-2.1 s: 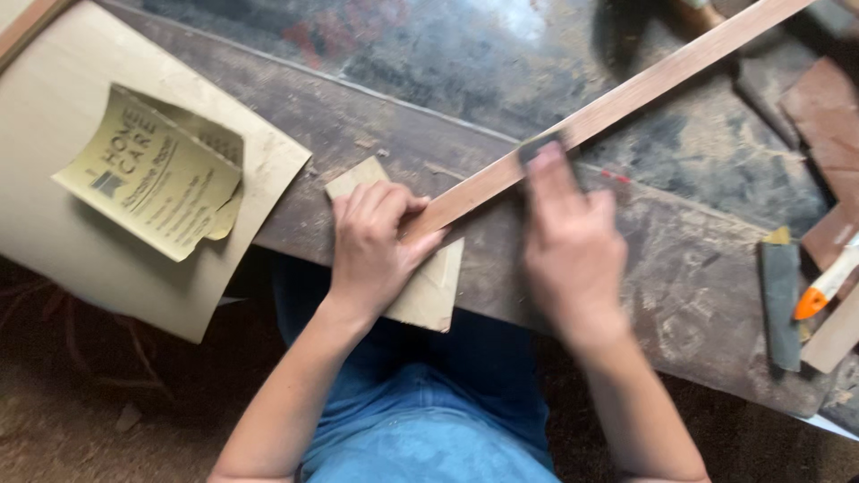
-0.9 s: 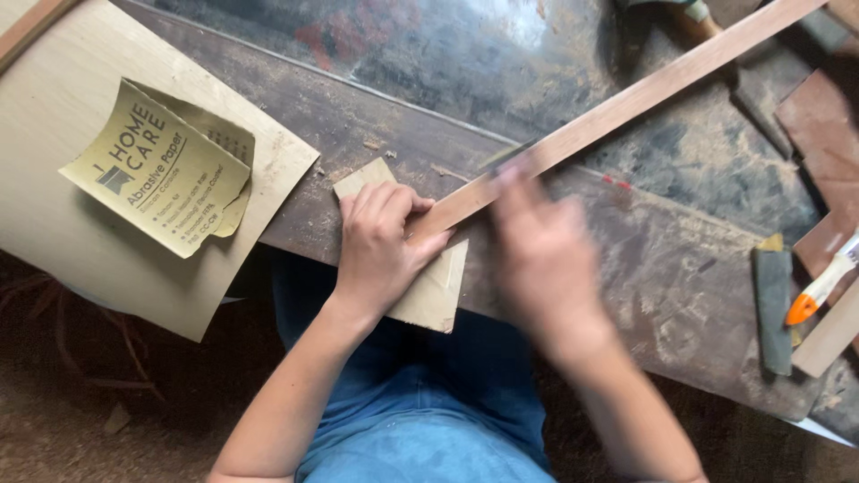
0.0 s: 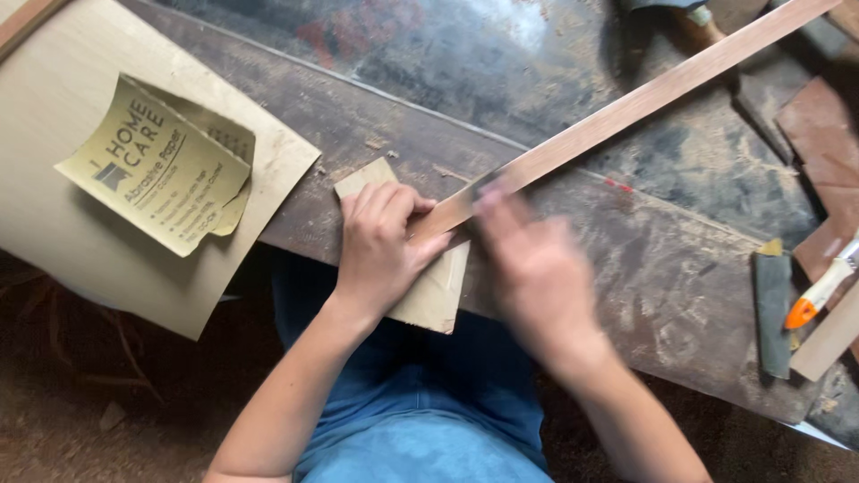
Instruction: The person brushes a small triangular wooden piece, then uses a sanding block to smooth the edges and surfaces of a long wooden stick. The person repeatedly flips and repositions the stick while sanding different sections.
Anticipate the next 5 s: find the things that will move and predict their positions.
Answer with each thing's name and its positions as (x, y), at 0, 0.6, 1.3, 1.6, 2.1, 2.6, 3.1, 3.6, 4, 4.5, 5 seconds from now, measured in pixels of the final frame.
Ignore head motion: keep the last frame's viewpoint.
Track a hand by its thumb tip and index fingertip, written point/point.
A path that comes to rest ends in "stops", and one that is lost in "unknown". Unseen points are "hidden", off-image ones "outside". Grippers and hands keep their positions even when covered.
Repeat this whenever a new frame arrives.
long wooden stick with arrow sign attached: (623, 110) (611, 115) (587, 107) (584, 109) (578, 101) (599, 111) (668, 110) (624, 151) (548, 176) (492, 166) (494, 167)
dark folded sandpaper block: (497, 199) (455, 223) (467, 212) (461, 216) (450, 190) (460, 212) (670, 204) (695, 248) (588, 203) (409, 205) (446, 193)
left hand: (450, 236)/(429, 211) (455, 254)/(421, 166) (407, 231)/(393, 223) (408, 234)/(395, 224) (409, 234)/(393, 232) (408, 239)/(395, 230) (514, 234)/(480, 175) (509, 208)/(502, 171) (418, 227)/(409, 191) (377, 218)/(370, 187) (386, 228)/(372, 194)
right hand: (514, 246)/(496, 196) (495, 259)/(464, 210) (482, 258)/(452, 197) (475, 258)/(446, 196) (470, 256)/(442, 196) (494, 247)/(452, 184) (638, 242)/(656, 192) (659, 281)/(684, 232) (559, 248)/(573, 197) (427, 262)/(414, 218) (471, 226)/(457, 182)

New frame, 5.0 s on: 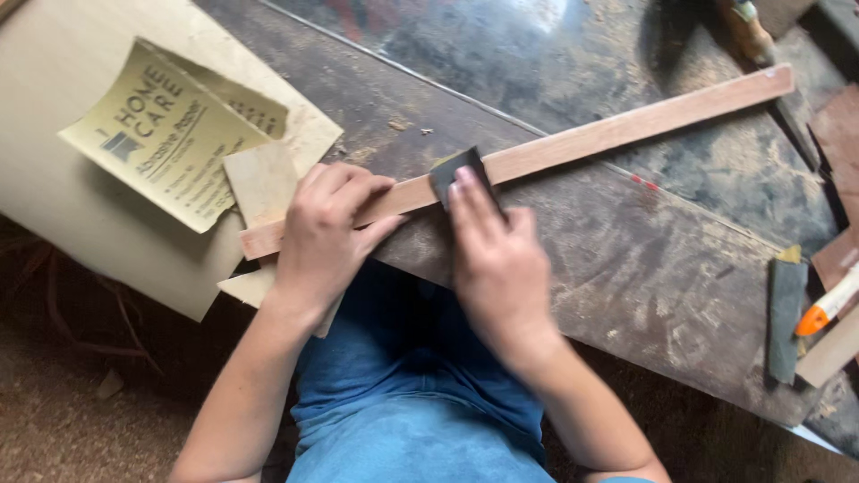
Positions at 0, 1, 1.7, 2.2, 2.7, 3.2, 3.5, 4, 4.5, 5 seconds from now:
long wooden stick with arrow sign attached: (517, 161) (514, 158) (500, 190) (534, 202) (567, 195) (560, 201) (540, 203) stops
dark folded sandpaper block: (464, 185) (524, 158) (553, 206) (661, 296) (641, 242) (577, 216) (589, 219) (595, 218) (584, 217) (580, 219)
left hand: (400, 219)/(387, 183) (397, 220)/(384, 179) (455, 229)/(435, 195) (481, 238)/(474, 194) (496, 214)/(497, 165) (497, 210)/(496, 169) (495, 216)/(490, 171) stops
right hand: (489, 221)/(477, 175) (505, 200)/(501, 145) (535, 262)/(546, 212) (621, 339)/(655, 295) (597, 278)/(628, 231) (547, 255)/(567, 213) (556, 249)/(578, 210) (560, 244)/(584, 207) (551, 247)/(573, 209) (545, 245)/(568, 208)

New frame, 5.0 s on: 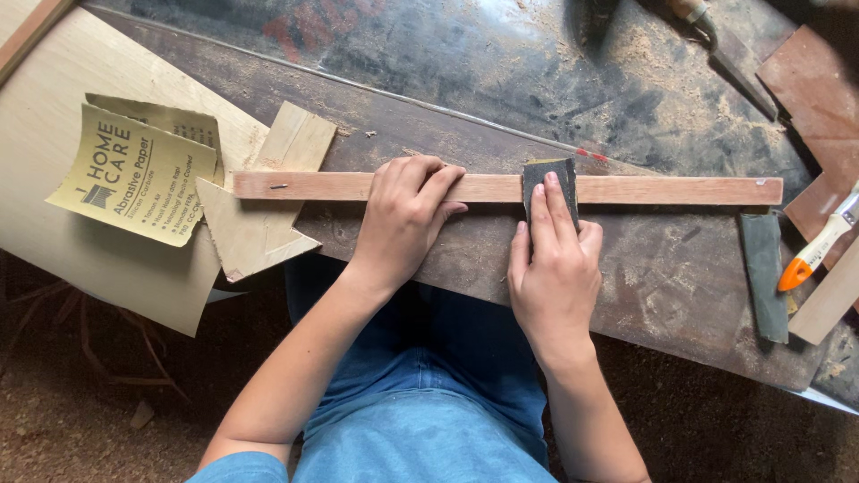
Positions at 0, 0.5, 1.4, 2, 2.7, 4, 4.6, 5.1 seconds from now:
dark folded sandpaper block: (550, 196) (486, 189) (489, 185) (475, 175) (586, 200) (491, 190) (508, 193) (486, 203)
left hand: (466, 207)/(457, 168) (459, 205)/(448, 160) (467, 238)/(449, 132) (463, 242)/(442, 122) (474, 268)/(431, 131) (470, 270)/(439, 138) (472, 276)/(440, 130) (464, 270)/(439, 130)
right hand: (520, 227)/(537, 187) (479, 232)/(484, 186) (476, 235)/(484, 186) (471, 234)/(467, 192) (561, 229)/(566, 186) (481, 243)/(484, 199) (508, 238)/(506, 188) (493, 247)/(488, 195)

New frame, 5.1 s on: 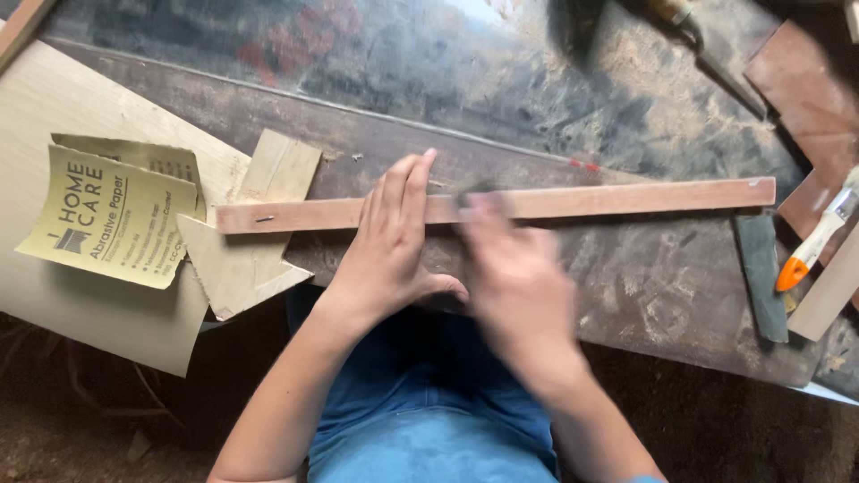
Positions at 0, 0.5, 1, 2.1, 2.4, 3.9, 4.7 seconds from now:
long wooden stick with arrow sign attached: (494, 205) (489, 206) (500, 207) (361, 167) (363, 166) (354, 184) (350, 172)
dark folded sandpaper block: (481, 215) (474, 209) (490, 207) (573, 206) (514, 182) (512, 197) (547, 183)
left hand: (462, 284)/(429, 145) (462, 290)/(426, 148) (459, 262)/(436, 169) (326, 178)/(308, 132) (475, 204)/(474, 160) (474, 209)/(469, 178) (470, 208)/(466, 175)
right hand: (490, 258)/(482, 207) (483, 258)/(472, 212) (491, 263)/(491, 215) (551, 243)/(564, 205) (494, 223)/(504, 181) (496, 228)/(500, 183) (544, 228)/(536, 178)

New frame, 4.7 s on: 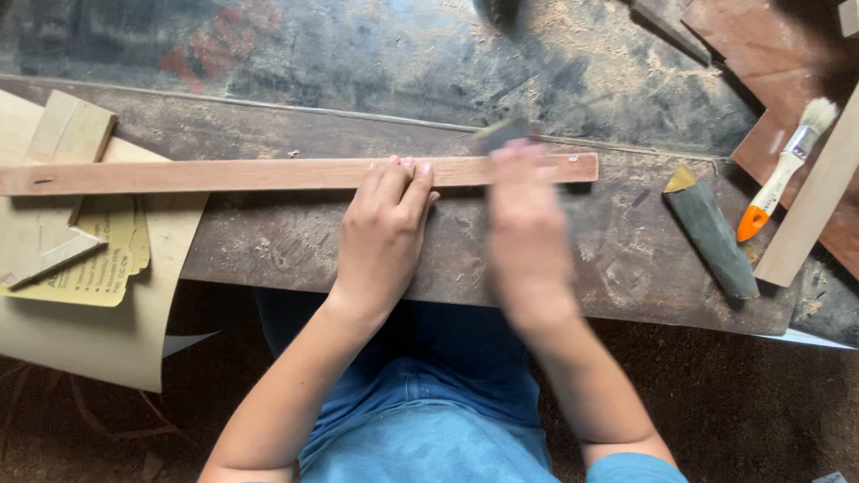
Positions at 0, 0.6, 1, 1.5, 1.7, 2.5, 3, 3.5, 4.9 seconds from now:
long wooden stick with arrow sign attached: (293, 174) (299, 170) (297, 175) (332, 208) (332, 208) (332, 208) (326, 190) (345, 188) (352, 191)
dark folded sandpaper block: (513, 161) (498, 182) (508, 192) (574, 248) (567, 275) (732, 249) (656, 199) (624, 191) (617, 201)
left hand: (432, 195)/(423, 164) (432, 188)/(421, 159) (435, 196)/(420, 161) (502, 274)/(492, 194) (545, 333)/(570, 269) (657, 345)/(693, 298) (550, 189)/(551, 155) (547, 208)/(554, 184) (542, 209)/(558, 190)
right hand: (517, 207)/(500, 157) (515, 205)/(492, 159) (523, 229)/(503, 184) (588, 288)/(565, 264) (582, 305)/(566, 288) (687, 266)/(718, 206) (622, 229)/(665, 161) (609, 227)/(613, 187) (594, 239)/(617, 181)

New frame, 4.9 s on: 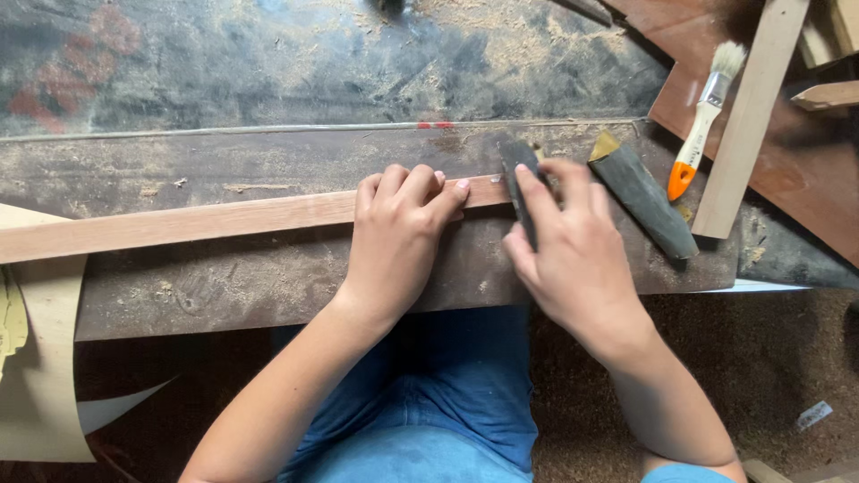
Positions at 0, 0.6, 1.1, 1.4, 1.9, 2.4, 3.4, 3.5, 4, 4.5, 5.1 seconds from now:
long wooden stick with arrow sign attached: (221, 220) (217, 216) (212, 218) (180, 221) (217, 215) stops
dark folded sandpaper block: (526, 188) (513, 204) (509, 183) (511, 179) (516, 182) (503, 222) (480, 193) (486, 200) (521, 218) (527, 214) (527, 200)
left hand: (451, 208)/(464, 185) (451, 209)/(454, 181) (454, 215)/(455, 185) (449, 210)/(456, 182) (453, 210)/(452, 185) (454, 208)/(451, 189) (455, 213)/(441, 162) (457, 209)/(442, 163) (455, 217)/(450, 173) (454, 210)/(455, 188) (456, 214)/(455, 192)
right hand: (510, 230)/(523, 167) (499, 250)/(500, 192) (488, 220)/(495, 176) (487, 213)/(496, 170) (491, 220)/(501, 177) (480, 235)/(489, 192) (470, 238)/(473, 196) (470, 242)/(476, 198) (499, 234)/(508, 196) (503, 232)/(511, 192) (505, 228)/(514, 190)

